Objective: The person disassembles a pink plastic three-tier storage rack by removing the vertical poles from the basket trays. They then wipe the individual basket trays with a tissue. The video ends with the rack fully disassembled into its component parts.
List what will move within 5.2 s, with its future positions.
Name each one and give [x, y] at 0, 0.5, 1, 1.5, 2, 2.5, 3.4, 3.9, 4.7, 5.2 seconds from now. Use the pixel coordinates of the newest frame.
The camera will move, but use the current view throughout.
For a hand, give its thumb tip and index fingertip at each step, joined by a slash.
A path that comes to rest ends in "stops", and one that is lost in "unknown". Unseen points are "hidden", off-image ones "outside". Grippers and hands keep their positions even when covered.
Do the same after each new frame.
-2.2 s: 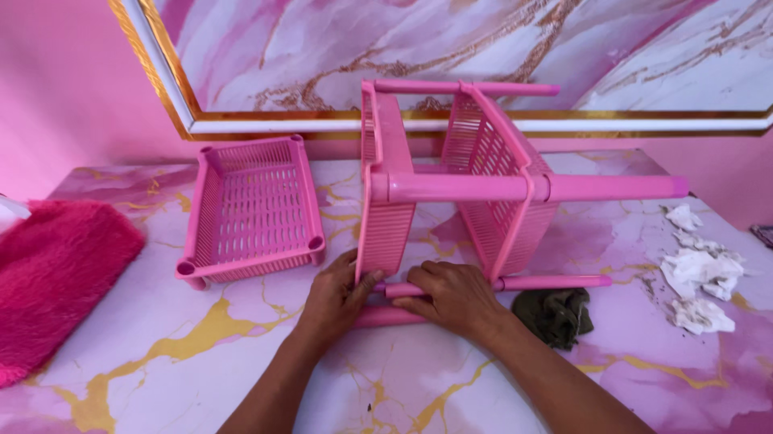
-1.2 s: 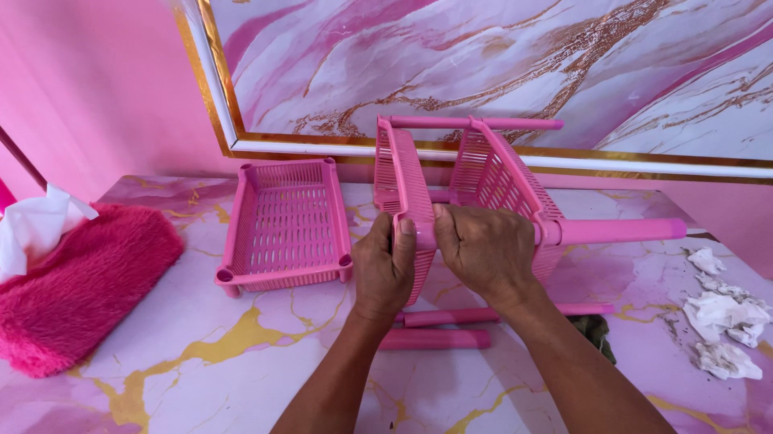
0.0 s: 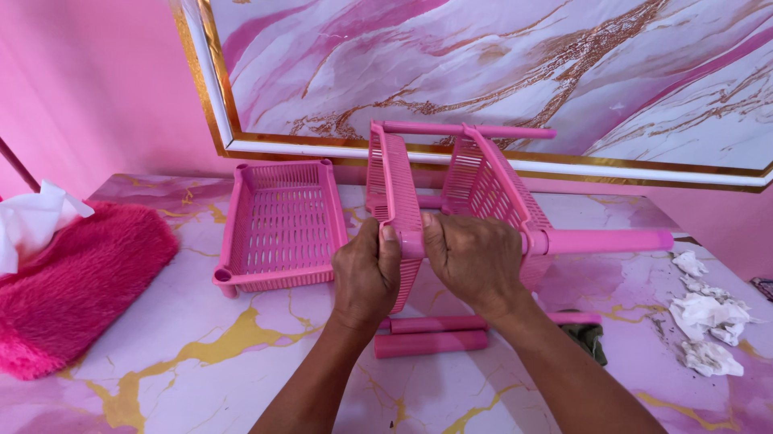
pink basket tray: [396, 203] [392, 201] [391, 199] [377, 202] [377, 190] [383, 192] [384, 206] [386, 214] [387, 215] [384, 210]
pink basket tray: [498, 195] [493, 195] [487, 192] [480, 191] [478, 182] [488, 184] [505, 186] [497, 204] [508, 216] [500, 212]
pink plastic pole: [609, 241] [609, 241] [609, 241] [609, 241] [609, 241] [609, 241] [609, 241] [609, 241] [616, 247] [558, 309]
pink plastic pole: [473, 242] [475, 242] [475, 236] [477, 252] [476, 248] [481, 250] [535, 220] [458, 242] [460, 245] [457, 234]
left hand: [388, 225]/[384, 241] [393, 229]/[387, 242] [411, 240]/[389, 199] [413, 287]/[413, 249] [410, 283]/[416, 244] [407, 285]/[409, 247] [388, 251]/[379, 223] [382, 283]/[372, 201] [529, 265]/[514, 234] [497, 312]/[505, 295]
right hand: [424, 214]/[437, 236] [427, 217]/[439, 238] [427, 241]/[443, 235] [421, 289]/[438, 249] [424, 284]/[428, 232] [424, 286]/[427, 228] [446, 250]/[479, 212] [517, 238]/[516, 205] [550, 218]/[551, 236] [512, 332]/[515, 304]

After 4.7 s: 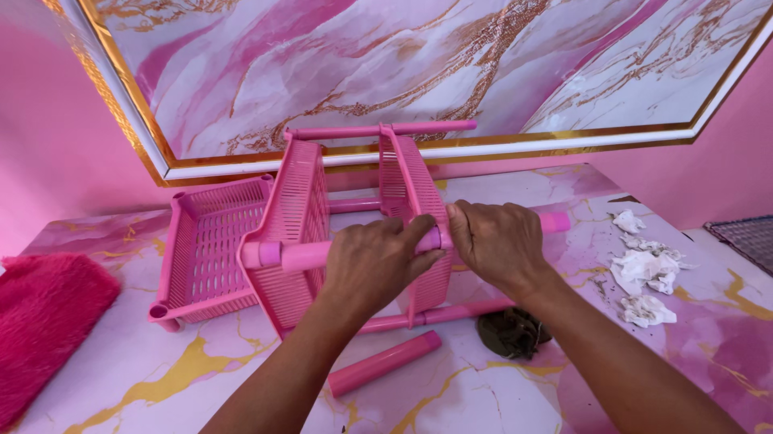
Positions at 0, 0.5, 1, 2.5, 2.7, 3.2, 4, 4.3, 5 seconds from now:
pink basket tray: [413, 211] [398, 208] [404, 213] [443, 196] stops
pink basket tray: [217, 251] [217, 251] [217, 251] [217, 251] [217, 251] [204, 263] [201, 272] stops
pink plastic pole: [384, 363] [384, 363] [384, 363] [352, 358] [254, 335] [235, 242] [278, 280] stops
pink plastic pole: [513, 227] [483, 292] [459, 300] [363, 342] [282, 310] [258, 242] [305, 294] [315, 293] [315, 293]
pink plastic pole: hidden hidden hidden [365, 348] [275, 318] [251, 241] [288, 284] [294, 286] [294, 286]
pink plastic pole: [368, 325] [344, 319] [341, 319] hidden [400, 303] stops
pink plastic pole: [356, 248] [324, 242] stops
left hand: [437, 256]/[421, 228] [413, 306]/[411, 289] [400, 317]/[394, 299] [305, 323]/[299, 284] [292, 325]/[272, 276] [269, 325]/[249, 317] [271, 327]/[256, 293] [306, 325]/[294, 293] [343, 308]/[315, 302]
right hand: [452, 208]/[461, 224] [444, 322]/[446, 293] [436, 328]/[434, 312] [312, 361]/[309, 323] [231, 316]/[239, 302] [223, 219]/[237, 213] [277, 284]/[294, 237] [358, 317]/[345, 320] [453, 284]/[447, 290]

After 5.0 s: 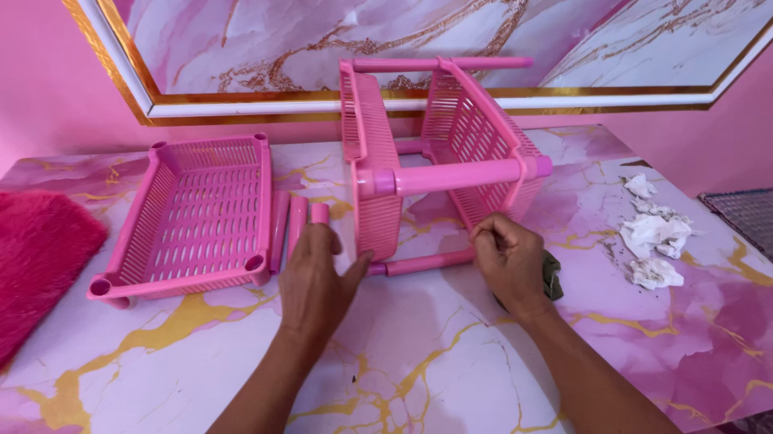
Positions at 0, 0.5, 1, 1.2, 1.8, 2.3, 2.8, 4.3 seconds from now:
pink basket tray: [371, 163] [448, 168] [418, 143] [417, 150] [421, 169] [400, 130] stops
pink basket tray: [481, 151] [523, 131] [522, 139] [520, 138] [511, 136] [480, 144] [482, 145] [493, 143]
pink plastic pole: [429, 262] [523, 259] [455, 240] [457, 249] [477, 269] [514, 302] [375, 249] [286, 281]
dark green cloth: [543, 277] [543, 277] [543, 277] [543, 277] [543, 277] [543, 277] [525, 362] [544, 314]
left hand: [365, 255]/[335, 248] [501, 287]/[510, 268] [487, 265]/[481, 232] [491, 255]/[485, 239] [510, 269]/[495, 260] [540, 327]/[533, 298] [395, 261]/[380, 240] [467, 215]/[473, 149]
right hand: [479, 234]/[472, 240] [545, 213]/[566, 228] [511, 220]/[518, 222] [511, 227]/[522, 229] [535, 211]/[542, 214] [500, 232]/[505, 231] [499, 341]/[483, 307] [514, 192]/[522, 136]

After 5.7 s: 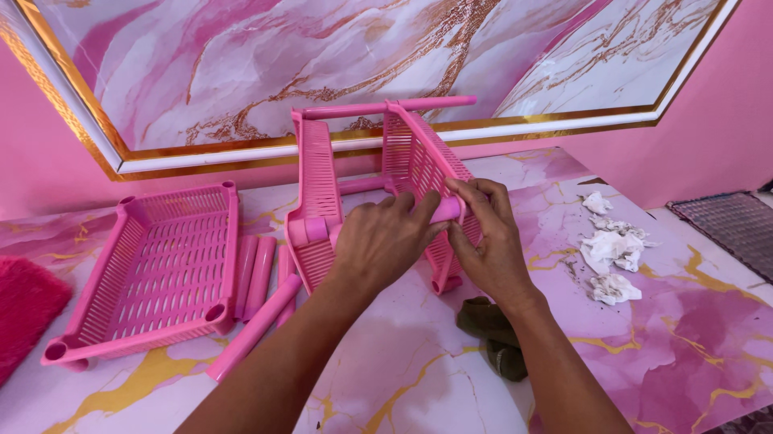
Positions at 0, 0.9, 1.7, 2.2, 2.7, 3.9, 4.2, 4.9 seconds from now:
pink basket tray: [314, 199] [314, 199] [305, 223] [380, 230] [428, 253] [413, 204] [438, 204] [433, 208]
pink basket tray: [429, 187] [419, 179] [415, 196] [453, 180] [459, 179] [319, 183] [331, 178] [325, 178]
pink plastic pole: [393, 219] [318, 291] [238, 320] hidden hidden [232, 338] stops
pink plastic pole: [344, 111] [344, 111] [344, 111] [344, 111] [344, 111] [344, 111] [388, 207] [383, 215]
left hand: [450, 226]/[431, 197] [431, 287]/[413, 236] [283, 298]/[262, 254] [317, 268]/[273, 221] [315, 216]/[307, 209] [393, 267]/[383, 234] [427, 232]/[424, 188] [431, 236]/[400, 205]
right hand: [452, 227]/[449, 181] [445, 226]/[454, 179] [333, 292]/[363, 222] [448, 299]/[462, 228] [519, 331]/[514, 312] [410, 236]/[422, 208] [450, 233]/[481, 203] [448, 241]/[443, 202]

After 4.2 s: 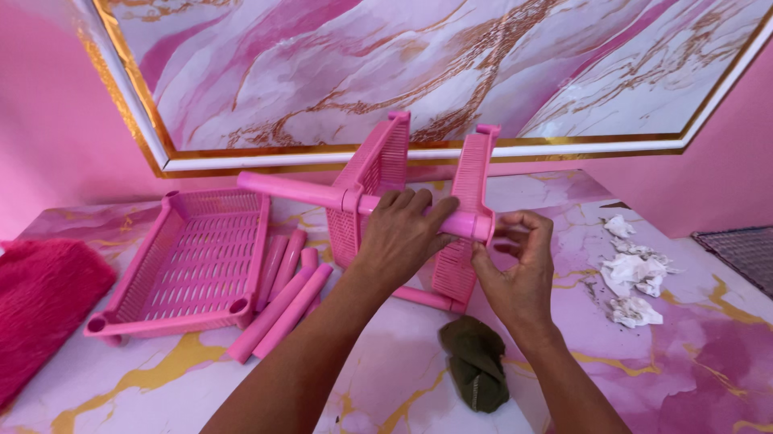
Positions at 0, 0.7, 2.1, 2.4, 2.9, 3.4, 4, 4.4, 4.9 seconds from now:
pink basket tray: [469, 211] [463, 215] [459, 206] [463, 205] [487, 200] [465, 198] [484, 218] stops
pink basket tray: [368, 183] [362, 183] [347, 200] [351, 199] [339, 196] [311, 196] [311, 212] [336, 212] [318, 224]
pink plastic pole: [417, 215] [415, 221] [425, 225] [432, 226] [417, 217] [334, 197] [331, 191] [375, 199] [385, 188]
pink plastic pole: [290, 189] [290, 189] [290, 189] [290, 189] [290, 189] [290, 189] [290, 189] [290, 189] [242, 295]
left hand: [454, 239]/[454, 197] [458, 244]/[429, 213] [477, 250]/[445, 219] [481, 245]/[447, 221] [442, 223]/[436, 212] [340, 230]/[301, 168] [341, 209]/[328, 186] [342, 260]/[314, 197] [346, 265]/[321, 217]
right hand: [477, 241]/[509, 214] [474, 248]/[471, 212] [487, 239]/[482, 212] [498, 241]/[494, 212] [512, 229]/[516, 203] [501, 248]/[478, 232] [441, 259]/[425, 245] [354, 209]/[350, 204] [385, 157]/[382, 197]

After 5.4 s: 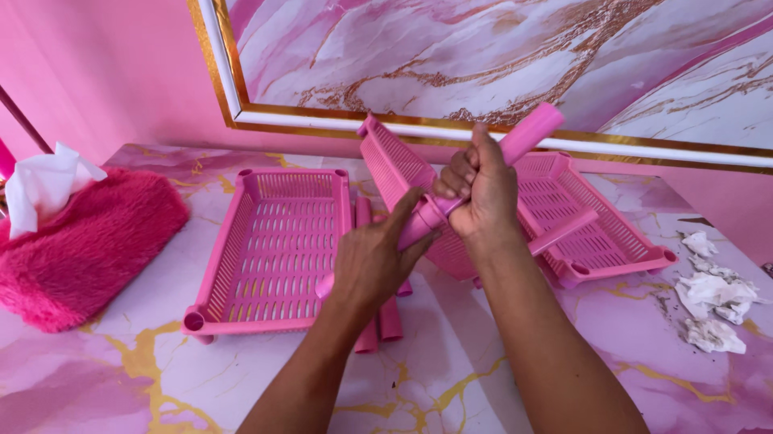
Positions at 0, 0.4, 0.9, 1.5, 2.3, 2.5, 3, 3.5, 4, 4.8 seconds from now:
pink basket tray: [417, 197] [379, 184] [382, 188] [395, 190] [418, 191] [422, 197] [432, 197] [435, 200] [446, 184] [443, 198]
pink plastic pole: [501, 157] [460, 243] [418, 319] stops
pink plastic pole: [366, 256] [335, 252] [340, 256] [367, 264] [410, 272] [414, 274] [412, 263] [411, 262] [410, 279] [400, 255]
left hand: [432, 241]/[415, 192] [402, 226]/[382, 177] [412, 236]/[396, 185] [433, 241]/[408, 219] [462, 238]/[437, 223] [457, 238]/[430, 220] [453, 218]/[422, 213] [445, 219]/[419, 217] [443, 239]/[425, 241] [426, 286]/[419, 247]
right hand: [488, 124]/[483, 165] [443, 251]/[446, 258] [441, 251]/[445, 236] [444, 237]/[432, 223] [457, 197]/[464, 222] [446, 194]/[459, 217] [435, 173]/[451, 199] [426, 177]/[443, 194] [452, 143]/[459, 161] [430, 244]/[445, 245]

